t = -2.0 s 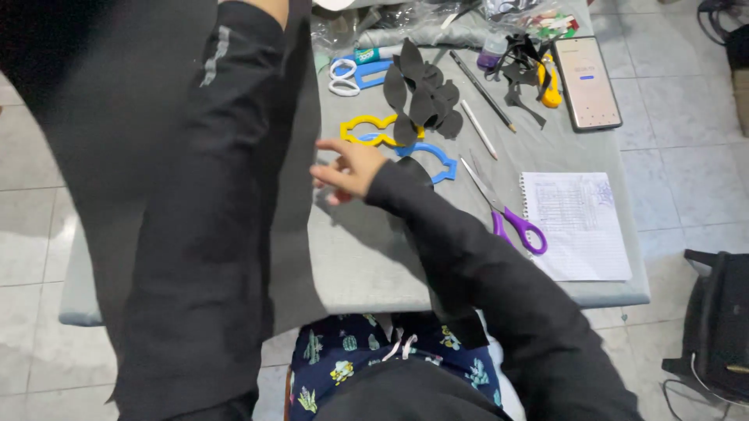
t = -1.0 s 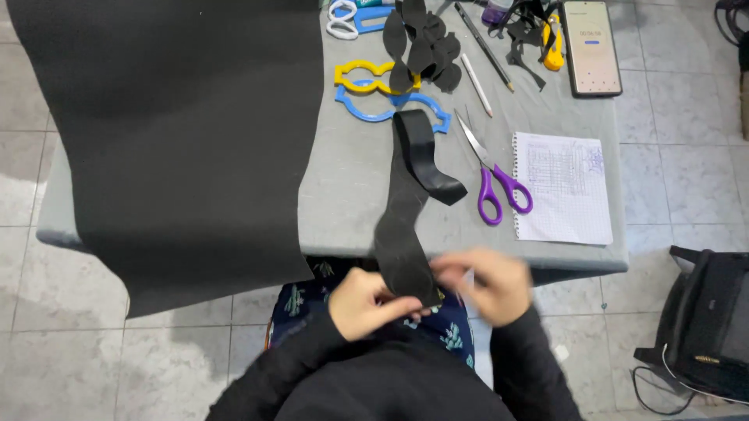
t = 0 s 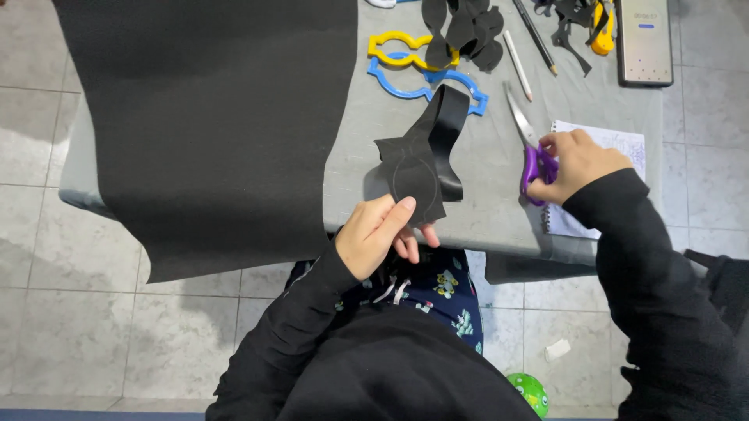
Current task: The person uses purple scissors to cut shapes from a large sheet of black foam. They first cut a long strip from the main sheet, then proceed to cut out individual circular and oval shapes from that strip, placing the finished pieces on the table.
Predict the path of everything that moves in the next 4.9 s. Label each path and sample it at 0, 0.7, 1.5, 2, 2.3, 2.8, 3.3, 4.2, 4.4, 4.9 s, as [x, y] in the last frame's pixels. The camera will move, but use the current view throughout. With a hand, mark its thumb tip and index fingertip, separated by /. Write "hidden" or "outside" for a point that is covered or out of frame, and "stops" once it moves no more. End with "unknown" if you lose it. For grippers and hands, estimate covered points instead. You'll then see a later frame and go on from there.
purple-handled scissors: [532, 147] [500, 205] [444, 263] [444, 264] [444, 265] [446, 266] [450, 255] stops
long black foam strip: [424, 152] [426, 158] [422, 158] [422, 159] [424, 161] [427, 160] [418, 162] [409, 165] stops
left hand: [412, 198]/[429, 234] [429, 224]/[425, 233] [428, 221]/[429, 226] [428, 224]/[425, 232] [426, 225]/[422, 235] [435, 218]/[427, 205] [439, 220]/[414, 183] [434, 219]/[407, 179] [435, 217]/[405, 169] [432, 221]/[404, 174]
right hand: [528, 187]/[546, 147] [455, 220]/[478, 220] [428, 318]/[429, 291] [430, 316]/[432, 294] [429, 312]/[436, 295] [428, 314]/[434, 299] [442, 306]/[424, 293] [440, 300]/[436, 297] [445, 298]/[435, 291] [450, 301]/[442, 298]

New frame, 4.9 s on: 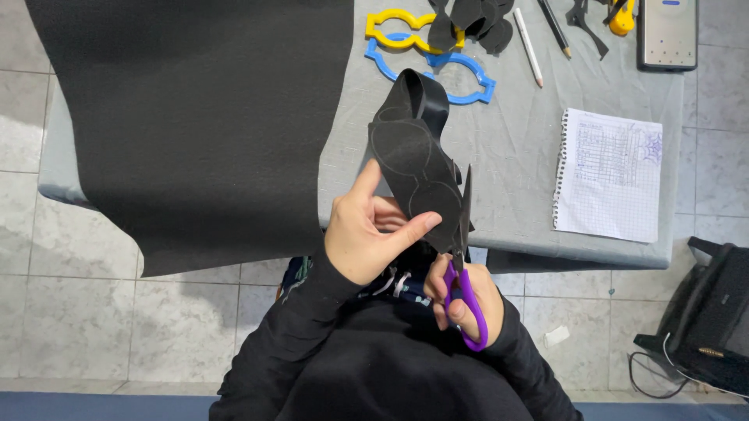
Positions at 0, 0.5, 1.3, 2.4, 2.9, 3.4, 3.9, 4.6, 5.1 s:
purple-handled scissors: [459, 264] [461, 266] [469, 271] [473, 273] [482, 276] [481, 274] [481, 274] [464, 309] [462, 315]
long black foam strip: [412, 152] [420, 153] [430, 159] [446, 172] [448, 173] [454, 175] [453, 175] [445, 182] [441, 184]
left hand: [438, 220]/[407, 165] [444, 224]/[420, 170] [444, 225]/[425, 154] [442, 232]/[436, 158] [438, 240]/[434, 164] [443, 245]/[440, 166] [442, 247]/[442, 168] [437, 240]/[426, 170] [433, 243]/[420, 173]
right hand: [455, 310]/[446, 299] [460, 314]/[441, 297] [472, 322]/[456, 305] [487, 328]/[467, 307] [486, 330]/[485, 312] [489, 327]/[487, 305] [487, 325]/[486, 307] [424, 314]/[426, 314] [429, 309]/[426, 307]

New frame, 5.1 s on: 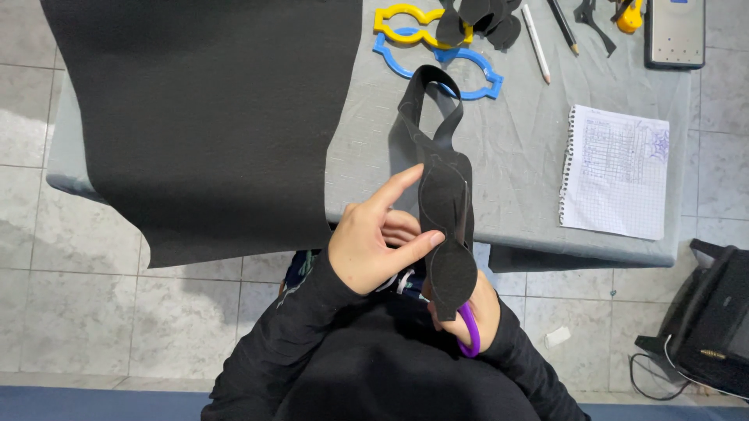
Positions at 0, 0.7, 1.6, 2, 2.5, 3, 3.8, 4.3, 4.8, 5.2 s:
purple-handled scissors: [466, 311] [475, 319] [461, 289] [466, 264] [473, 258] [476, 276] [465, 271] [468, 276] [469, 273] [475, 274]
left hand: [437, 237]/[424, 168] [449, 214]/[435, 157] [449, 224]/[427, 193] [452, 220]/[436, 183] [446, 224]/[435, 167] [433, 236]/[427, 168] [438, 226]/[432, 154] [436, 224]/[435, 160] [436, 231]/[441, 159] [437, 229]/[448, 164]
right hand: [432, 305]/[429, 303] [434, 302]/[444, 304] [434, 299]/[441, 296] [432, 296]/[438, 292] [436, 300]/[433, 309] [435, 290]/[455, 313] [439, 305]/[442, 317] [442, 311]/[459, 309] [447, 311]/[462, 306] [456, 312]/[477, 309]

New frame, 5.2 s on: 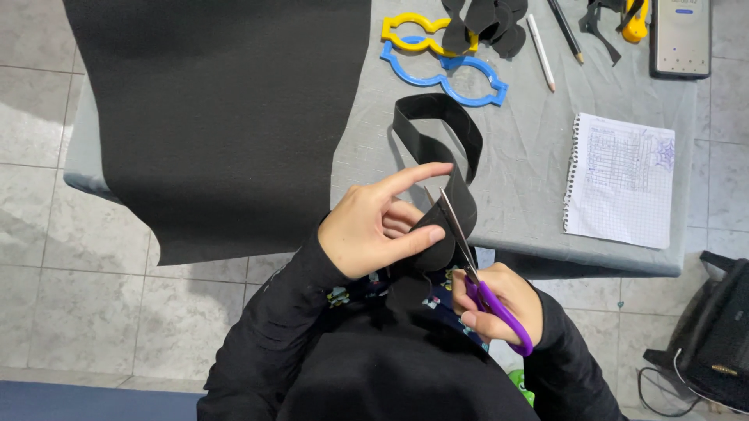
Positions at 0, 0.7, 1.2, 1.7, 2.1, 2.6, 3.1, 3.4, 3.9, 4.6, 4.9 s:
purple-handled scissors: [476, 278] [477, 275] [480, 274] [476, 278] [474, 277] [471, 280] [459, 295] [456, 295] [459, 287] [507, 293] [495, 291]
long black foam strip: [456, 182] [435, 185] [428, 181] [419, 174] [425, 178] [418, 178] [416, 175] [416, 172] [417, 167] [376, 148] [407, 154]
left hand: [438, 233]/[450, 170] [440, 241]/[453, 167] [436, 231]/[435, 178] [434, 226]/[440, 236] [438, 236]/[442, 248] [436, 236]/[440, 247] [442, 241]/[440, 256] [441, 243]/[436, 259] [445, 243]/[442, 251] [391, 201]/[388, 213] [397, 206]/[396, 217]
right hand: [457, 315]/[478, 313] [462, 312]/[480, 304] [465, 312]/[485, 306] [460, 320]/[466, 311] [463, 320]/[472, 308] [452, 316]/[467, 312] [446, 319]/[408, 284] [442, 317]/[405, 267] [442, 308]/[404, 249] [546, 350]/[527, 326] [522, 343]/[516, 321]

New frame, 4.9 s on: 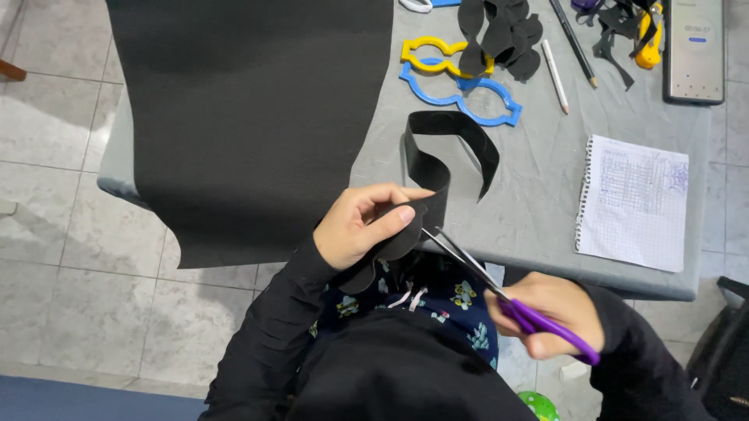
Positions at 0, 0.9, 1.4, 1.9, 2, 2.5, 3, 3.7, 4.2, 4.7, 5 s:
purple-handled scissors: [506, 299] [469, 248] [437, 154] [528, 205] [545, 206] [520, 250] [481, 289] [486, 296] [486, 293] stops
long black foam strip: [424, 164] [426, 151] [391, 82] [431, 86] stops
two-lobed black foam cutout: hidden hidden [404, 196] [464, 199] [488, 162] [456, 172] [463, 188] [472, 190] [471, 191] [454, 204] [453, 203]
left hand: [413, 213]/[411, 224] [426, 205]/[422, 212] [374, 119]/[367, 124] [413, 160]/[455, 160] [429, 171]/[469, 168] [467, 220]/[469, 209] [474, 231]/[469, 238] [481, 238]/[476, 246] [484, 246]/[484, 245] [480, 249]/[475, 256] [479, 248]/[480, 247]
right hand: [532, 350]/[526, 332] [463, 292]/[478, 285] [409, 183]/[417, 178] [493, 228]/[485, 231] [506, 218]/[494, 223] [498, 278]/[475, 275] [465, 324]/[464, 315] [467, 330]/[473, 322] [468, 326]/[468, 318] [470, 322]/[456, 309] [475, 326]/[464, 318]

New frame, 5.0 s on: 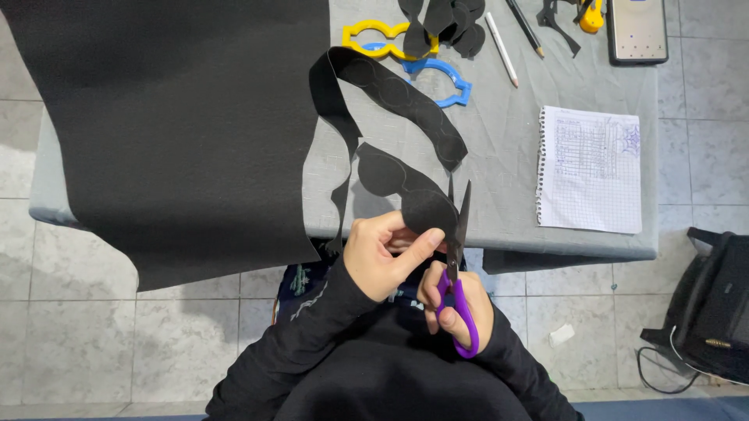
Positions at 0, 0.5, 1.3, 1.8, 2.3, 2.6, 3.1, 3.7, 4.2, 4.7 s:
purple-handled scissors: [453, 276] [451, 276] [457, 280] [451, 276] [463, 266] [469, 276] [479, 303] [454, 357] [451, 348] [456, 346]
two-lobed black foam cutout: [410, 191] [402, 181] [409, 184] [408, 179] [447, 194] [449, 197] [458, 221] [429, 285] [423, 261] [430, 257]
left hand: [441, 234]/[443, 232] [434, 224]/[410, 212] [437, 231]/[388, 228] [421, 223]/[397, 185] [407, 282]/[416, 271] [396, 245]/[382, 215] [401, 262]/[396, 234] [429, 334]/[440, 298] [434, 300]/[427, 271] [436, 300]/[417, 260]
right hand: [445, 316]/[439, 305] [435, 313]/[435, 306] [450, 317]/[447, 311] [436, 314]/[439, 307] [451, 305]/[447, 296] [450, 321]/[446, 304] [467, 361]/[456, 330] [443, 410]/[439, 378] [434, 392]/[435, 370] [449, 395]/[436, 363]

